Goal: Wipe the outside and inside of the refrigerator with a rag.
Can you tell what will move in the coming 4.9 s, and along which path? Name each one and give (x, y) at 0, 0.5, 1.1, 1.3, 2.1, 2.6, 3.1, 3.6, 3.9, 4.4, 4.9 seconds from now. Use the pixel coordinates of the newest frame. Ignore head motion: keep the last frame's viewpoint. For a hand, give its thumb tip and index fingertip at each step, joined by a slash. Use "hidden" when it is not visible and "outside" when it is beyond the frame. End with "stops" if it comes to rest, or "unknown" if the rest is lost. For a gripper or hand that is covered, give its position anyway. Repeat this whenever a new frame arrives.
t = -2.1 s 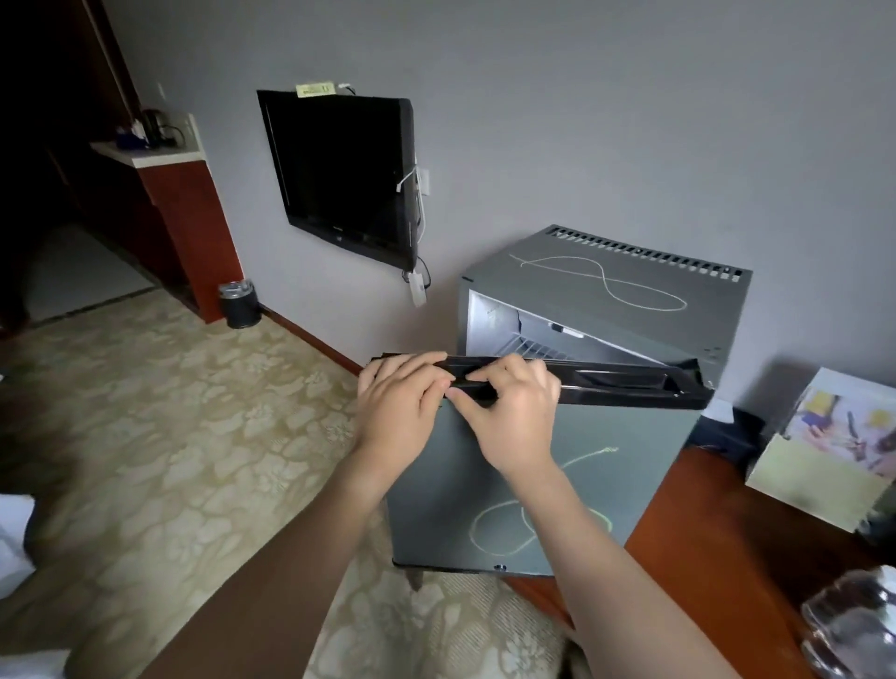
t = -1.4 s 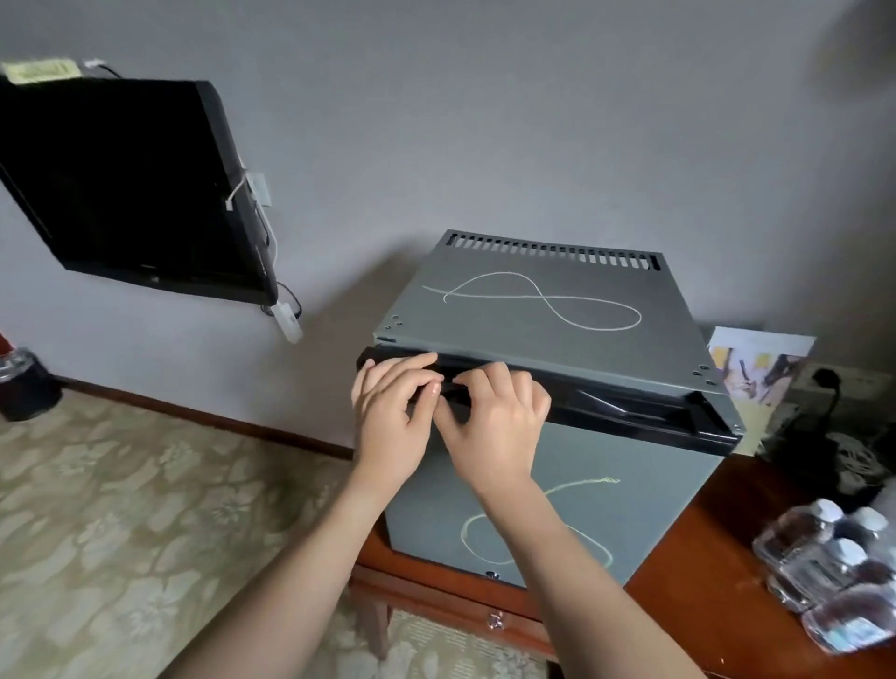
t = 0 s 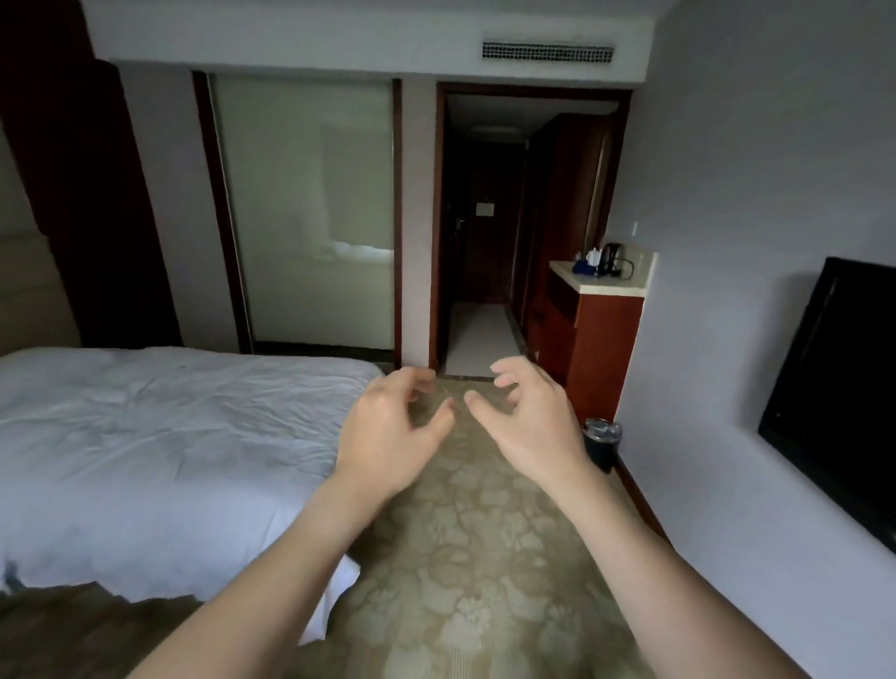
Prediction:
blue rag: (582, 267) (582, 267) (582, 267) (582, 267) (582, 267) (582, 267) (582, 267) (583, 269) (587, 272) (583, 261) (546, 249)
left hand: (450, 402)/(437, 377) (481, 297)/(477, 290) (485, 255)/(482, 251) (480, 254)/(477, 249) (500, 239)/(498, 237) (522, 235)/(521, 234) (557, 245)/(560, 243) (583, 267)/(589, 268) (587, 269)/(588, 273) (584, 254)/(584, 259) (549, 240)/(552, 247)
right hand: (466, 390)/(487, 365) (485, 296)/(501, 286) (491, 256)/(500, 250) (484, 255)/(492, 250) (501, 240)/(507, 237) (524, 238)/(530, 236) (561, 251)/(573, 251) (575, 268)/(592, 268) (581, 271)/(592, 272) (579, 262)/(588, 259) (546, 250)/(551, 242)

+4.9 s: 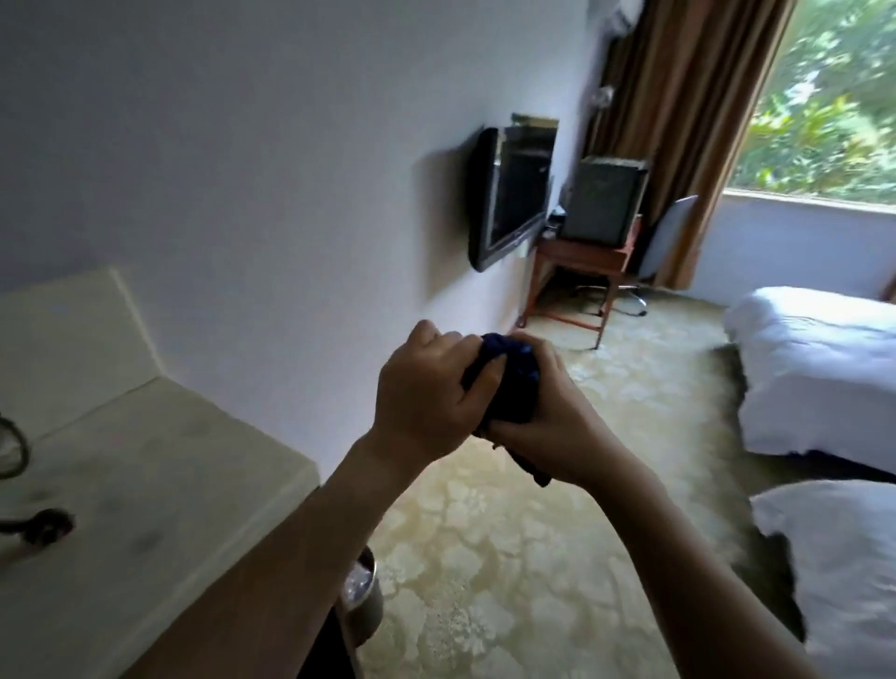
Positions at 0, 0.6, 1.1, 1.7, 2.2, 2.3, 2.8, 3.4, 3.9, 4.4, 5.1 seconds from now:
blue rag: (507, 385) (819, 316) (737, 242) (766, 205) (751, 180) (742, 180) (736, 158) (706, 150) (658, 148) (636, 157) (618, 169)
left hand: (490, 351)/(471, 368) (829, 278)/(787, 295) (735, 212)/(716, 230) (769, 185)/(756, 196) (760, 167)/(751, 165) (747, 166)/(741, 166) (734, 147)/(732, 148) (706, 144)/(699, 145) (657, 141)/(650, 144) (637, 155)/(633, 164) (617, 165)/(607, 162)
right hand: (470, 427)/(495, 343) (791, 330)/(818, 286) (716, 249)/(733, 220) (750, 209)/(762, 191) (741, 184)/(748, 171) (732, 185)/(739, 172) (728, 162)/(737, 153) (704, 153)/(706, 143) (659, 150)/(656, 144) (645, 160)/(637, 160) (621, 158)/(611, 161)

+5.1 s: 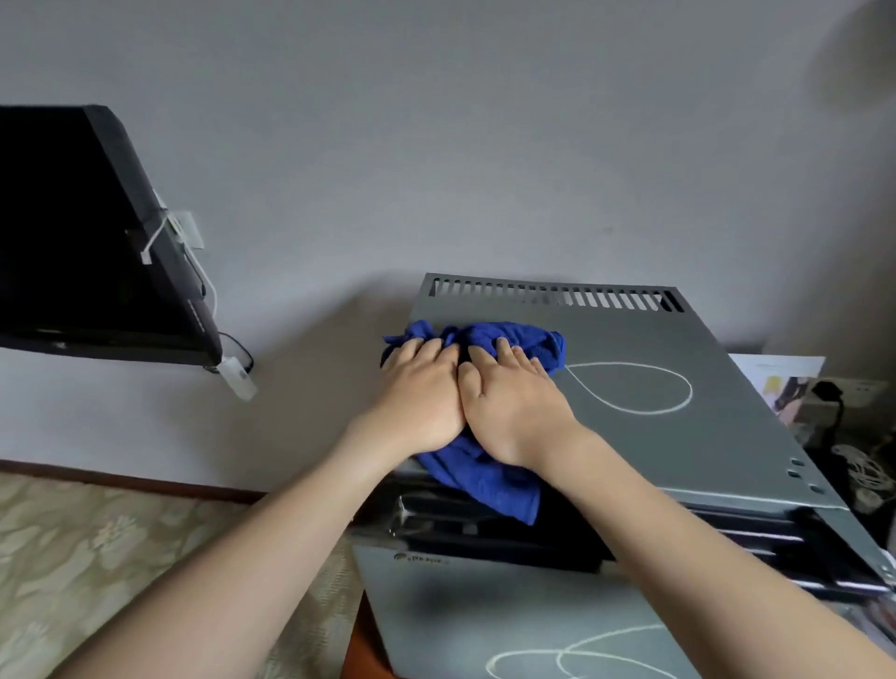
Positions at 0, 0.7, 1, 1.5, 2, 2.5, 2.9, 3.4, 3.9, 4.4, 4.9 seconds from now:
blue rag: (473, 406) (470, 325) (462, 409) (508, 502) (524, 328) (532, 366) (602, 514) (613, 385) (618, 347) (724, 519) (709, 462)
left hand: (461, 383)/(462, 342) (459, 276)/(454, 287) (451, 346)/(445, 348) (508, 405)/(484, 428) (518, 264)/(507, 281) (529, 296)/(518, 312) (599, 404)/(571, 439) (611, 303)/(599, 322) (610, 276)/(592, 286) (735, 403)/(686, 414) (721, 353)/(691, 374)
right hand: (468, 366)/(472, 349) (468, 270)/(481, 281) (464, 341)/(481, 346) (525, 407)/(535, 413) (536, 266)/(540, 273) (548, 295)/(552, 303) (630, 413)/(630, 417) (632, 303)/(633, 311) (628, 276)/(635, 287) (768, 413)/(757, 414) (752, 358)/(741, 366)

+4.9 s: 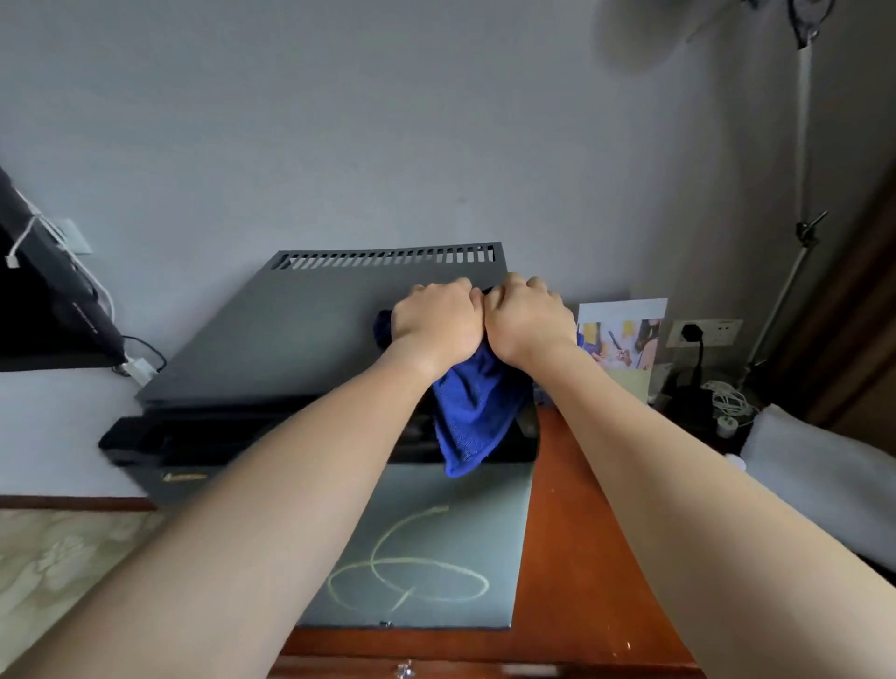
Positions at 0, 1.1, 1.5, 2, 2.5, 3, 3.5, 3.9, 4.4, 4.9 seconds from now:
blue rag: (479, 381) (515, 375) (524, 438) (495, 327) (500, 375) (519, 464) (491, 379) (506, 441) (513, 520) (496, 420)
left hand: (473, 284)/(463, 307) (569, 317)/(542, 304) (571, 404)/(547, 389) (527, 298)/(512, 286) (534, 351)/(520, 331) (549, 441)/(529, 421) (516, 360)/(503, 346) (528, 431)/(515, 412) (538, 500)/(522, 482) (512, 404)/(505, 390)
right hand: (494, 284)/(506, 296) (568, 330)/(555, 341) (560, 427)/(549, 429) (524, 313)/(515, 318) (527, 363)/(520, 369) (549, 444)/(542, 452) (513, 366)/(507, 375) (524, 432)/(519, 443) (538, 502)/(529, 508) (511, 404)/(506, 405)

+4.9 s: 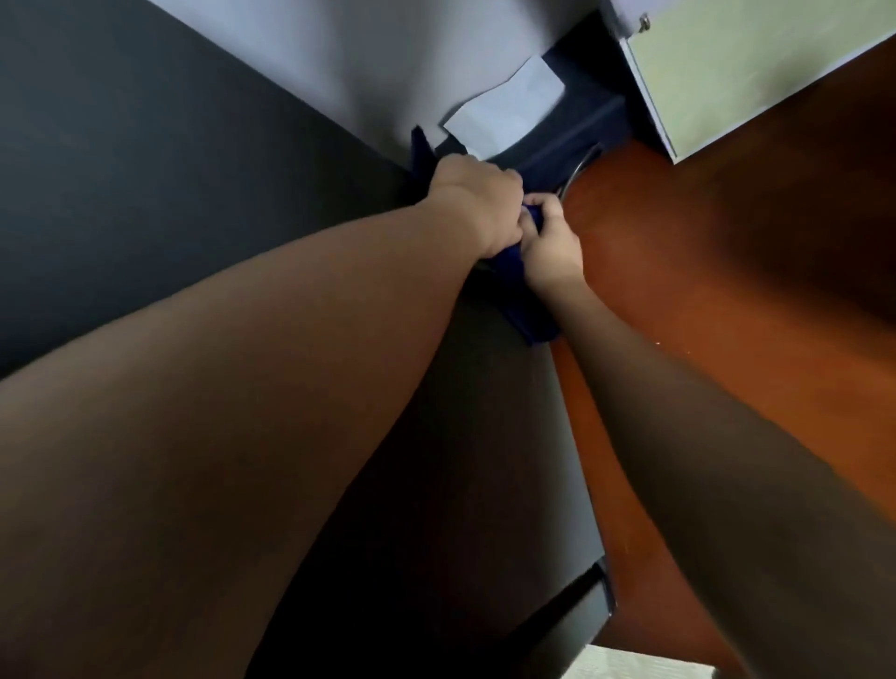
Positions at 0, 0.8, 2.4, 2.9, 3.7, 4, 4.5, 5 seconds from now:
blue rag: (504, 259) (579, 579) outside hidden outside outside outside (373, 645)
left hand: (513, 216)/(493, 192) (614, 571)/(601, 534) unknown
right hand: (522, 209)/(520, 209) (619, 540)/(609, 514) unknown

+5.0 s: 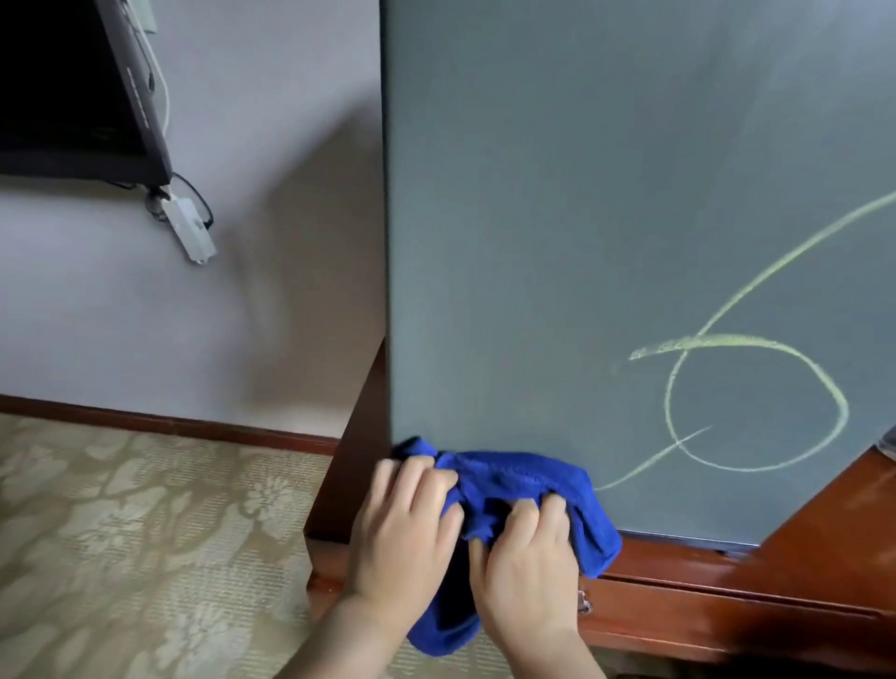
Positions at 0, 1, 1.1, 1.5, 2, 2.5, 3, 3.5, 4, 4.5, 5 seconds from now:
blue rag: (490, 511) (554, 512) (552, 535) (712, 371) outside (686, 553) outside outside (761, 543) outside (571, 136)
left hand: (454, 492)/(453, 477) (521, 498)/(515, 482) (511, 525)/(504, 513) (645, 341)/(647, 311) (857, 102)/(847, 58) (640, 546)/(634, 522) outside (809, 361)/(838, 314) (720, 526)/(720, 499) outside (413, 134)/(441, 52)
right hand: (485, 517)/(509, 494) (538, 531)/(570, 522) (541, 547)/(566, 540) (709, 368)/(745, 351) outside (676, 565)/(703, 551) outside outside (756, 551)/(788, 532) outside (505, 119)/(569, 122)

